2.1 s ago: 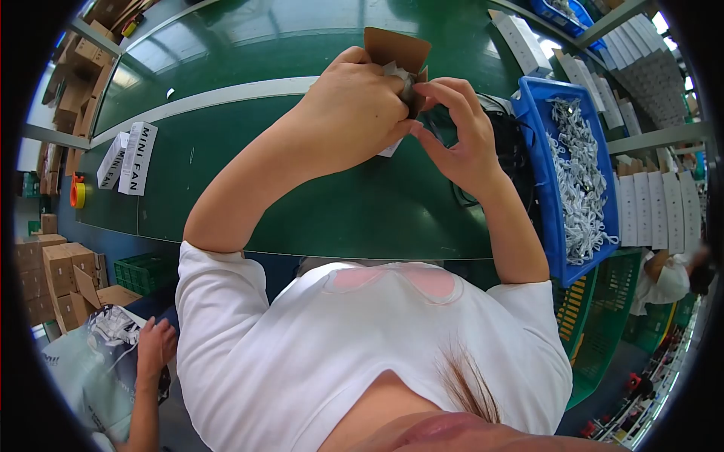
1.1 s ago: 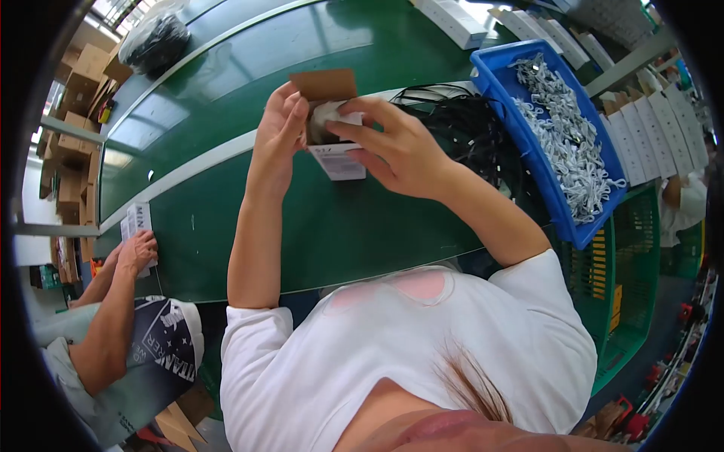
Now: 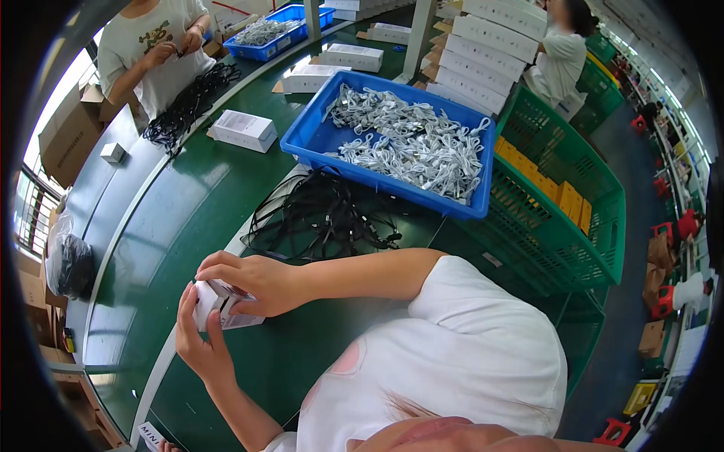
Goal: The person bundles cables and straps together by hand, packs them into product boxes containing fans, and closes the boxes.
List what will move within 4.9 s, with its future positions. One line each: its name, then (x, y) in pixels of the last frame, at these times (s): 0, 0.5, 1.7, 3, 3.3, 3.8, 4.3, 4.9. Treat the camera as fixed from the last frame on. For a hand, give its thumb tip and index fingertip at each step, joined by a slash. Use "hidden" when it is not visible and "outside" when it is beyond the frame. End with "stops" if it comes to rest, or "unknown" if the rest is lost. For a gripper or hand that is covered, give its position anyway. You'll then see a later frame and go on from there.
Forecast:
white mini fan box: (226, 306) (230, 292) (173, 391) stops
white mini fan box: (313, 78) (313, 78) (313, 78) (187, 233) (175, 287) (201, 310) (197, 304) (193, 312)
white mini fan box: (352, 56) (352, 56) (292, 83) (195, 216) (185, 268) (212, 284) stops
black strap: hidden hidden hidden hidden hidden (264, 208) (261, 140) (285, 195)
left hand: (216, 310)/(196, 289) (229, 313)/(187, 298) (241, 330)/(224, 311) (182, 242)/(175, 241) (208, 310)/(171, 304) (240, 330)/(198, 332) (234, 325)/(188, 322) (279, 271)/(247, 236)
right hand: (238, 306)/(204, 279) (236, 308)/(220, 304) (298, 94)/(303, 81) (195, 222)/(202, 204) (216, 278)/(190, 241) (260, 212)/(255, 213) (253, 81)/(241, 76) (288, 191)/(279, 188)

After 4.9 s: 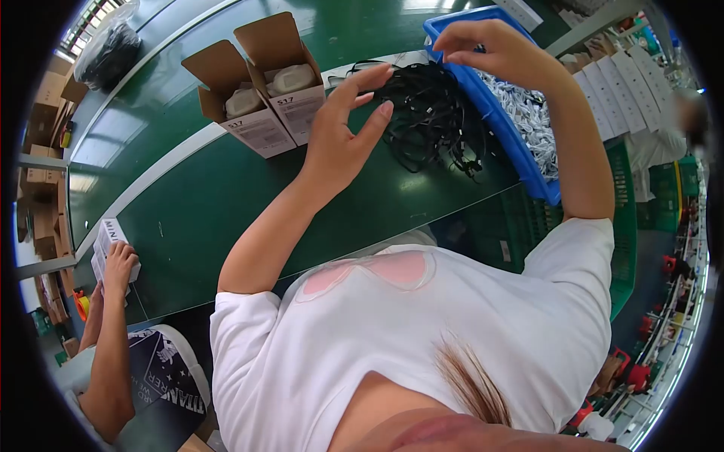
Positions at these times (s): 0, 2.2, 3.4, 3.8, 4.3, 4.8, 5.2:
white mini fan box: (251, 115) (251, 115) (251, 115) (251, 115) (251, 115) (257, 119) (256, 130)
black strap: (443, 59) (504, 26) (392, 102) (372, 183) (348, 208) (226, 95) hidden
coiled white cable: hidden hidden (394, 92) (365, 196) (343, 227) (231, 91) (250, 112)
left hand: (395, 117)/(388, 65) (516, 44)/(505, 43) (389, 128)/(387, 112) (352, 149)/(348, 150) (341, 199)/(332, 206) (208, 76)/(197, 65) (237, 117)/(222, 118)

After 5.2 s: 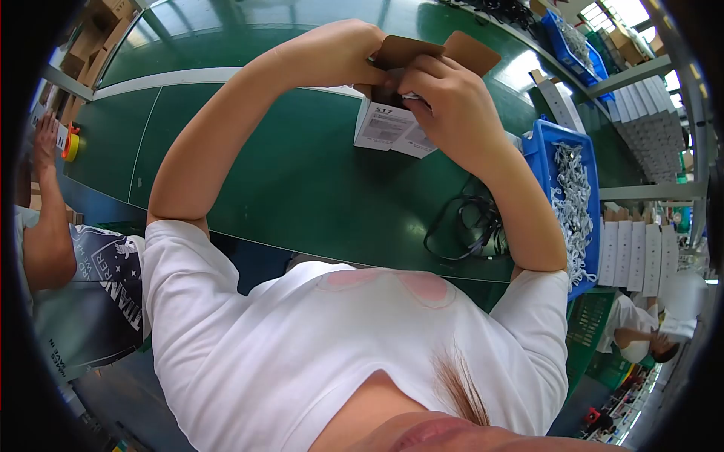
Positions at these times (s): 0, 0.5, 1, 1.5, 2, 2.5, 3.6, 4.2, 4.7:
white mini fan box: (382, 111) (391, 106) (401, 105) stops
black strap: hidden hidden (488, 122) (531, 127) (620, 139) (568, 157) (512, 176) (469, 202) (496, 115)
coiled white cable: hidden hidden hidden hidden hidden hidden (522, 168) (457, 207) (481, 112)
left hand: (388, 91)/(370, 80) (378, 84)/(377, 77) (372, 55)/(373, 21) (468, 93)/(494, 71) (604, 109)/(619, 66) (556, 138)/(541, 147) (494, 201)/(496, 197) (466, 190)/(461, 187) (473, 47)/(473, 11)
right hand: (413, 100)/(406, 86) (512, 85)/(509, 75) (491, 103)/(489, 98) (566, 118)/(556, 105) unknown

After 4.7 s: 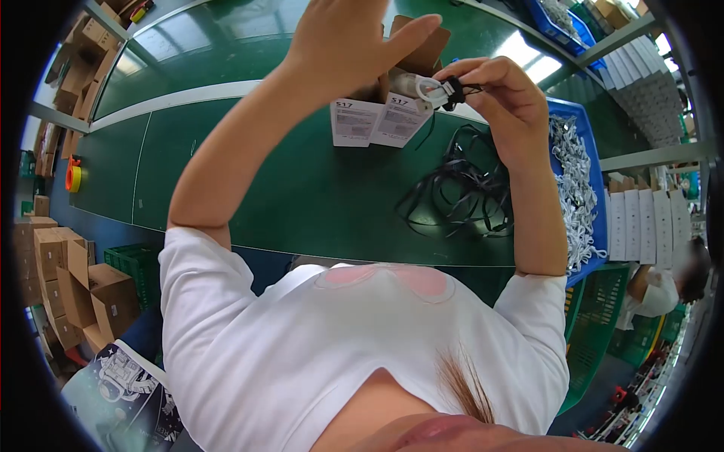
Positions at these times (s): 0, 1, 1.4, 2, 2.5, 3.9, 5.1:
white mini fan box: (354, 116) (354, 116) (349, 121) (352, 128) (348, 135) (176, 130) (176, 130)
white mini fan box: (405, 105) (405, 105) (405, 105) (405, 105) (405, 105) (429, 98) (377, 73)
left hand: (417, 26)/outside (338, 47)/(334, 12) (346, 148)/(335, 94) (357, 121)/(363, 89) (359, 149)/(372, 121) (400, 86)/(418, 65) (377, 112)/(339, 72)
right hand: (463, 101)/(466, 89) (449, 120)/(445, 111) (378, 154)/(380, 143) (381, 152)/(378, 139) (378, 156)/(392, 115) (422, 121)/(436, 96) (372, 132)/(372, 106)

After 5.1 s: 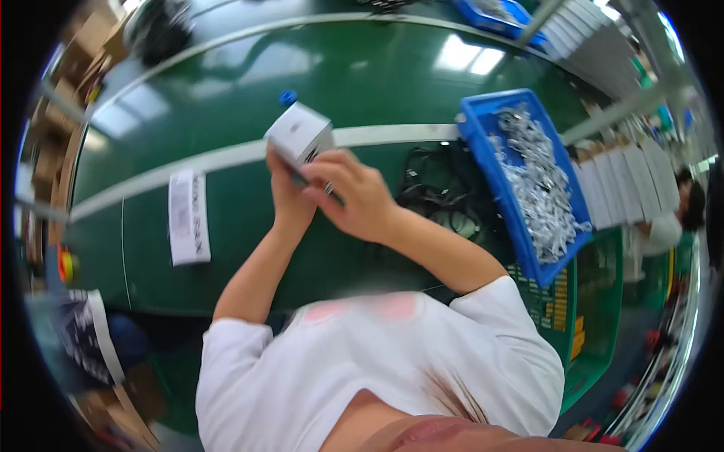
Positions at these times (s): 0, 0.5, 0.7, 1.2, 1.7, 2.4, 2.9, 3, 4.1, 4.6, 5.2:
white mini fan box: (301, 141) (167, 209) (145, 227) stops
black strap: hidden hidden hidden hidden hidden (428, 199) (187, 231) (156, 245) (324, 161) (381, 201) (407, 178)
coiled white cable: hidden hidden hidden hidden hidden hidden hidden hidden (517, 137) (385, 195) (393, 162)
left hand: (320, 167)/(278, 133) (173, 209)/(150, 196) (217, 173)/(203, 151) (402, 225)/(417, 201) (395, 210)/(405, 200) (419, 196)/(410, 204) (53, 280)/(73, 280) (54, 285)/(73, 285) (309, 176)/(313, 150) (388, 180)/(404, 144) (401, 201)/(396, 204)
right hand: (317, 191)/(307, 171) (423, 160)/(420, 147) (439, 156)/(436, 143) (431, 162)/(430, 148) (403, 180)/(402, 156) (403, 176)/(404, 152) (407, 160)/(406, 141) (408, 158)/(407, 141) (518, 133)/(516, 133) (400, 205)/(394, 175) (411, 205)/(413, 195)

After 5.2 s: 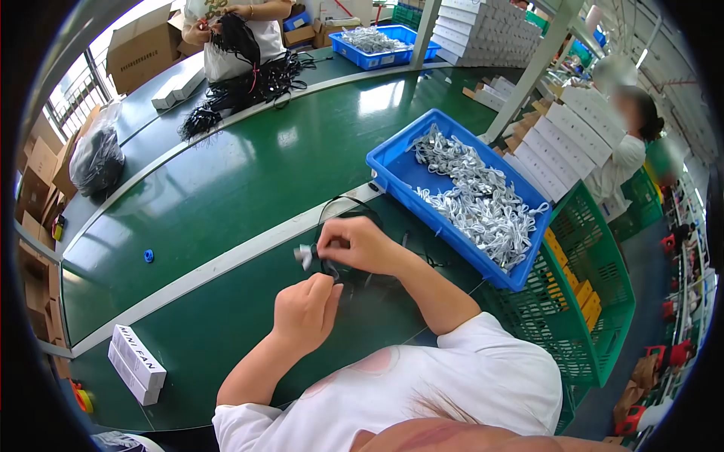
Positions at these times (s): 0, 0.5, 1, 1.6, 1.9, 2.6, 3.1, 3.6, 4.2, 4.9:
black strap: (324, 264) (322, 255) (347, 254) (311, 246) (310, 254) (298, 267) (300, 253) (308, 241) stops
coiled white cable: (305, 255) (307, 256) (336, 262) (301, 249) (305, 256) (289, 271) (290, 254) (300, 239) stops
left hand: (326, 286)/(323, 291) (318, 273)/(314, 278) (327, 282)/(322, 285) (328, 266)/(321, 274) (306, 259)/(295, 262) (296, 249)/(307, 271) (296, 253)/(302, 265) (331, 428)/(358, 421) (275, 440)/(312, 430) outside/(330, 449)
right hand: (338, 285)/(335, 277) (336, 276)/(338, 268) (330, 274)/(330, 270) (319, 250)/(320, 246) (319, 256)/(320, 251) (312, 272)/(307, 263) (312, 255)/(309, 248) (313, 246)/(311, 238) stops

